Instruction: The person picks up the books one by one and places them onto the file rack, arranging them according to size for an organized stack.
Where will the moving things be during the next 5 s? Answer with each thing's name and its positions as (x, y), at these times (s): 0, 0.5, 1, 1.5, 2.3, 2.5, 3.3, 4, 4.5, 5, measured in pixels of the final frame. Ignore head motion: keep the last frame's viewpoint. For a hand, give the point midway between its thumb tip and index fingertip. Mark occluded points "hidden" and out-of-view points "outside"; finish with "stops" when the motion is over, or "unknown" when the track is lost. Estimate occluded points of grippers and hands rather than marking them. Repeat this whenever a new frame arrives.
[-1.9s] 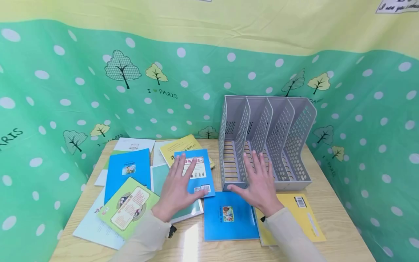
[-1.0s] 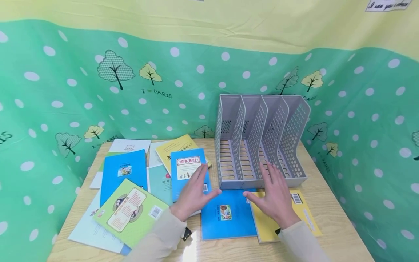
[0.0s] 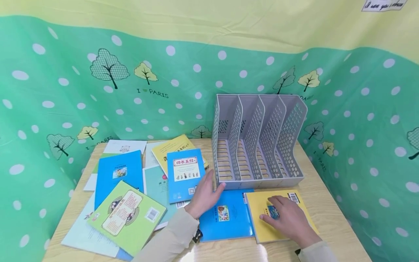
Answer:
thick yellow book with small blue picture: (280, 214) (280, 214) (280, 214) (280, 214) (281, 213) (280, 213) (277, 212) (276, 209) (270, 208) (262, 206)
left hand: (220, 175) (222, 174) (222, 174) (220, 173) (220, 174) (220, 174) (221, 174) (219, 174) (215, 174) (226, 186)
right hand: (264, 209) (275, 211) (288, 211) (295, 216) (302, 215) (303, 215) (307, 206) (311, 200) (302, 196) (288, 195)

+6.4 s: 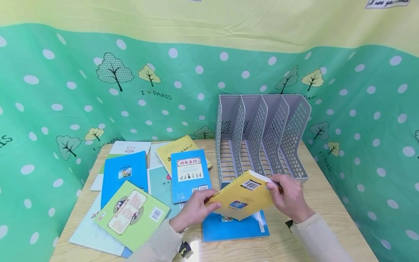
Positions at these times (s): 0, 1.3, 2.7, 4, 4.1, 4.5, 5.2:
thick yellow book with small blue picture: (244, 196) (238, 195) (243, 204) (245, 183) (247, 180) (260, 170) (283, 152)
left hand: (222, 203) (220, 199) (236, 206) (211, 185) (210, 187) (215, 198) (210, 191)
right hand: (269, 186) (248, 186) (246, 209) (261, 192) (264, 190) (275, 182) (291, 166)

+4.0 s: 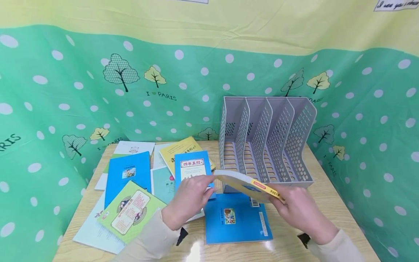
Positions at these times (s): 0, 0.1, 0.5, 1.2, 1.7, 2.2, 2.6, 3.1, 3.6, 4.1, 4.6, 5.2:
thick yellow book with small blue picture: (249, 186) (251, 183) (264, 173) (288, 155) (296, 148) (291, 144) (288, 142) (282, 140) (277, 139) (275, 138) (276, 136) (274, 135)
left hand: (215, 186) (214, 188) (219, 200) (214, 193) (211, 182) (209, 184) (207, 185) (206, 185) (205, 187) stops
right hand: (265, 195) (268, 193) (279, 185) (296, 169) (301, 160) (295, 154) (291, 153) (283, 150) (277, 146) (272, 149) (273, 147) (267, 146)

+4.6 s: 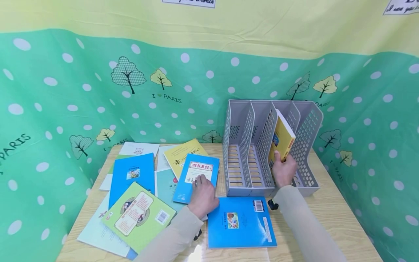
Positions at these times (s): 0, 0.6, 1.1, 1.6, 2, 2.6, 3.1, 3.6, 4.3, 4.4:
blue book with white Chinese title panel: (197, 179) (197, 179) (197, 179) (197, 179) (197, 179) (195, 178) (192, 176) (187, 172) (192, 163) (194, 163)
left hand: (208, 191) (208, 191) (208, 191) (208, 191) (207, 189) (207, 194) (203, 189) (189, 182) (179, 175) (180, 175)
right hand: (278, 151) (272, 149) (268, 152) (270, 152) (270, 153) (275, 158) (282, 163) (277, 167) (266, 168) (263, 168)

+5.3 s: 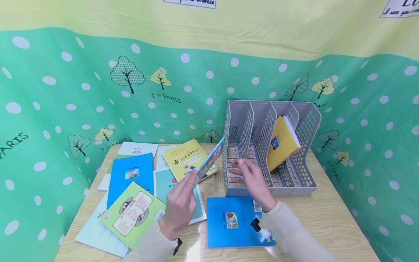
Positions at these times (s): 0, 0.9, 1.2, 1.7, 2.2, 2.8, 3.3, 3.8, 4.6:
blue book with white Chinese title panel: (208, 163) (219, 172) (222, 172) (223, 168) (230, 168) (258, 164) (270, 166) (288, 162) (311, 155)
left hand: (190, 181) (214, 195) (217, 200) (220, 201) (222, 201) (215, 198) (219, 203) (219, 205) (219, 208)
right hand: (234, 162) (230, 160) (231, 159) (234, 159) (241, 161) (268, 162) (281, 165) (299, 163) (324, 157)

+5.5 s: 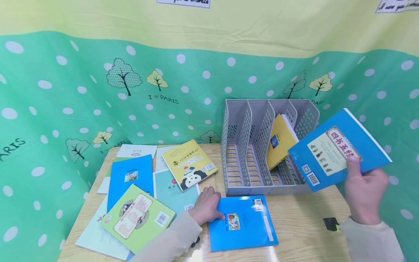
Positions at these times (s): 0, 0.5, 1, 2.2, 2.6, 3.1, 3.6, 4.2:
blue book with white Chinese title panel: (336, 151) (349, 145) (356, 142) (313, 142) (305, 142) (303, 144) (301, 144) (299, 142)
thick blue book with small picture and barcode: (243, 222) (243, 222) (242, 222) (248, 212) (247, 204) (245, 190) (238, 181) (234, 176)
left hand: (220, 210) (220, 209) (220, 204) (224, 198) (220, 193) (214, 185) (207, 179) (202, 176)
right hand: (354, 150) (372, 144) (381, 144) (322, 140) (313, 142) (306, 142) (299, 142) (294, 143)

